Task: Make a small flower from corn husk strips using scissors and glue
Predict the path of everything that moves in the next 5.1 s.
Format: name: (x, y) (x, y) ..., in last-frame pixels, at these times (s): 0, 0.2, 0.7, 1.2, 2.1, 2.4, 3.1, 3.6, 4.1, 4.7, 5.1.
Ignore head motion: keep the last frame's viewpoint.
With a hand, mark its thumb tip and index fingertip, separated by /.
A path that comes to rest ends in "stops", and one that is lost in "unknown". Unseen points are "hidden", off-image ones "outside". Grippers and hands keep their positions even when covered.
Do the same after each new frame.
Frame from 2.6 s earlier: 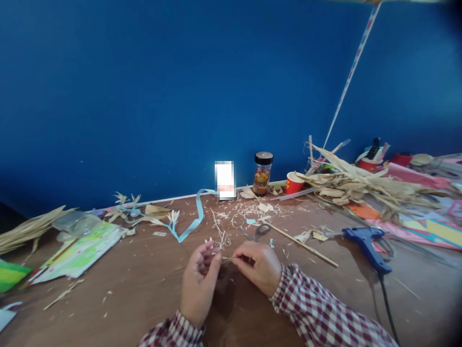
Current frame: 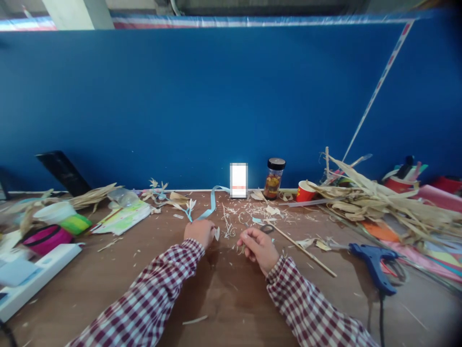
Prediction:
corn husk flower petals: (217, 233) (217, 234) (218, 215) (220, 231) (224, 232) (225, 234) (220, 234) (219, 234) (223, 232) (222, 233) (219, 230)
bunch of thin husk strands: (240, 249) (239, 250) (241, 250) (226, 244) (226, 252) (228, 252) (226, 256) (224, 256) (229, 256) (227, 256) (224, 252)
left hand: (216, 229)/(216, 232) (215, 229)/(216, 230) (215, 214)/(215, 212) (222, 231)/(218, 223) (222, 234)/(222, 232) (225, 238)/(223, 233) (224, 238)/(222, 233) (223, 238)/(221, 231) (225, 238)/(223, 229) (225, 239)/(222, 240) (222, 238)/(221, 239)
right hand: (243, 234)/(243, 239) (242, 235)/(241, 241) (241, 238)/(242, 239) (225, 236)/(230, 235) (225, 239)/(228, 240) (224, 239)/(229, 240) (222, 241)/(225, 242) (221, 241)/(223, 248) (226, 241)/(228, 248) (225, 241)/(226, 249) (224, 239)/(224, 248)

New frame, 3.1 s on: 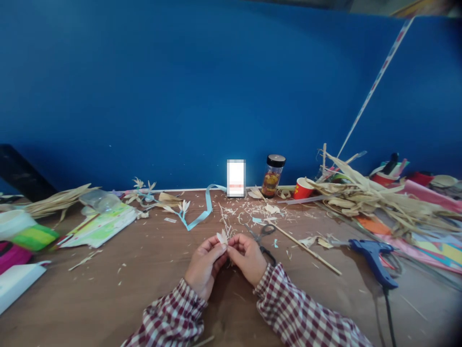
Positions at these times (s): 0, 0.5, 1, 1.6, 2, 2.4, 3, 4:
corn husk flower petals: (222, 239) (222, 239) (226, 237) (224, 238) (221, 235) (221, 234) (218, 233) (186, 219)
bunch of thin husk strands: (231, 264) (229, 265) (233, 263) (232, 264) (228, 259) (229, 258) (225, 255) (222, 262)
left hand: (228, 244)/(224, 238) (227, 244)/(224, 236) (230, 245)/(225, 233) (228, 245)/(225, 246) (225, 244)/(224, 245) (226, 242)/(226, 247) (222, 240)/(224, 244) (193, 225)/(193, 224)
right hand: (226, 248)/(228, 248) (225, 248)/(226, 255) (230, 247)/(231, 255) (228, 247)/(230, 256) (228, 245)/(227, 255) (228, 244)/(226, 260) (223, 251)/(225, 258) (222, 259)/(221, 265)

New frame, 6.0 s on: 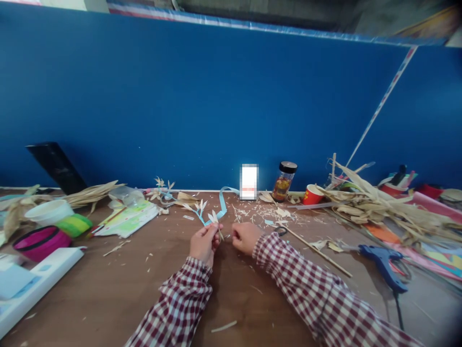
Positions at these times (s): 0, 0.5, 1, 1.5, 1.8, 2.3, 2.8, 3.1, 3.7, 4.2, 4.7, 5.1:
corn husk flower petals: (214, 219) (235, 228) (235, 227) (233, 227) (235, 227) (245, 233) (245, 235) (234, 227) (241, 231) (253, 235) stops
bunch of thin husk strands: hidden (244, 239) (249, 239) (257, 246) (255, 248) (250, 253) (249, 248) (252, 246) (254, 244) (258, 245) stops
left hand: (221, 223)/(220, 225) (239, 234)/(238, 237) (240, 234)/(239, 237) (238, 233)/(238, 236) (240, 235)/(240, 238) (249, 241)/(249, 244) (250, 242)/(250, 244) (240, 233)/(236, 233) (246, 238)/(244, 242) (253, 246)/(252, 250) stops
right hand: (235, 240)/(233, 240) (249, 237)/(249, 236) (255, 233)/(256, 233) (268, 249)/(265, 251) (270, 263)/(264, 266) (257, 240)/(250, 237) (253, 241)/(252, 241) (259, 237)/(257, 238) (256, 231)/(254, 232) (253, 234)/(256, 242) (252, 234)/(254, 242) (269, 241)/(266, 232)

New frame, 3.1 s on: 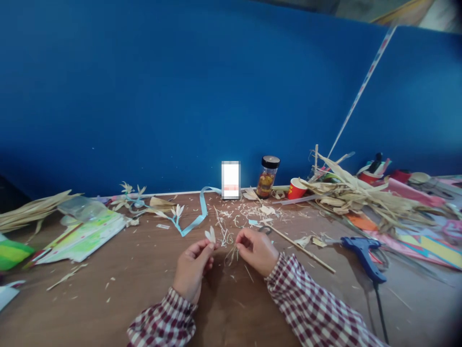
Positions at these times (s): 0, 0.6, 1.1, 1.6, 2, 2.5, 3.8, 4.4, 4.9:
blue hot glue gun: (362, 251) (362, 251) (362, 251) (362, 251) (362, 251) (361, 247) (399, 237) (356, 227) (370, 245)
corn husk flower petals: (211, 236) (219, 240) (232, 244) stops
left hand: (217, 244)/(214, 243) (224, 249)/(223, 253) (233, 257)/(233, 259) (231, 256)/(231, 261) (231, 255)/(230, 260) (232, 256)/(230, 259) stops
right hand: (240, 245)/(238, 246) (236, 239)/(234, 239) (232, 243)/(236, 251) (231, 244)/(234, 252) (249, 250)/(246, 239) (355, 254)/(364, 251) (385, 255)/(392, 259) (356, 243)/(357, 235) (365, 258)/(365, 255)

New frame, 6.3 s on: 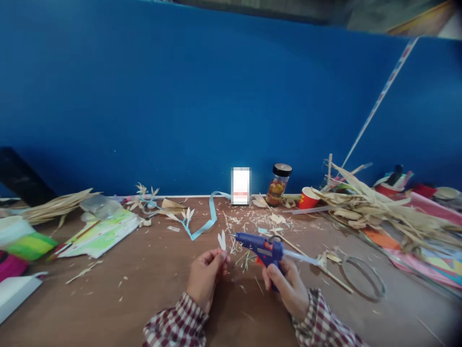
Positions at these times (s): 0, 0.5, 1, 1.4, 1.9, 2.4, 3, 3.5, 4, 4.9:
blue hot glue gun: (264, 250) (258, 257) (256, 259) stops
right hand: (268, 264)/(264, 273) (265, 267)/(254, 273) (263, 269)/(251, 264) (263, 268)/(252, 267) (263, 269)/(252, 268) (263, 269)/(253, 269) (262, 271)/(253, 274) (263, 270)/(253, 266) (262, 270)/(252, 261) (262, 272)/(252, 270)

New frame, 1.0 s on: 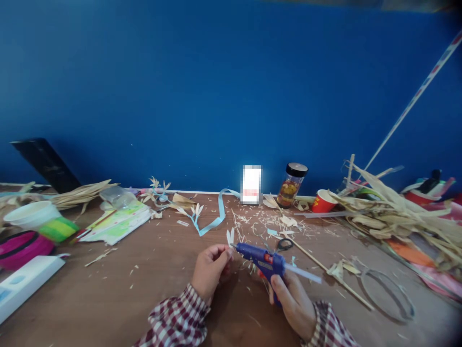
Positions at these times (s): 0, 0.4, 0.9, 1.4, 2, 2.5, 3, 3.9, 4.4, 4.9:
blue hot glue gun: (265, 261) (265, 261) (265, 260) (265, 261) (264, 262) (265, 261) (264, 261) (264, 262) (268, 262) (268, 250)
right hand: (272, 273)/(259, 266) (273, 272)/(261, 269) (272, 273)/(261, 270) (273, 272)/(261, 271) (271, 274)/(261, 277) (272, 274)/(261, 268) (272, 273)/(261, 263) (271, 275)/(261, 272) (276, 275)/(263, 278) (274, 261)/(259, 262)

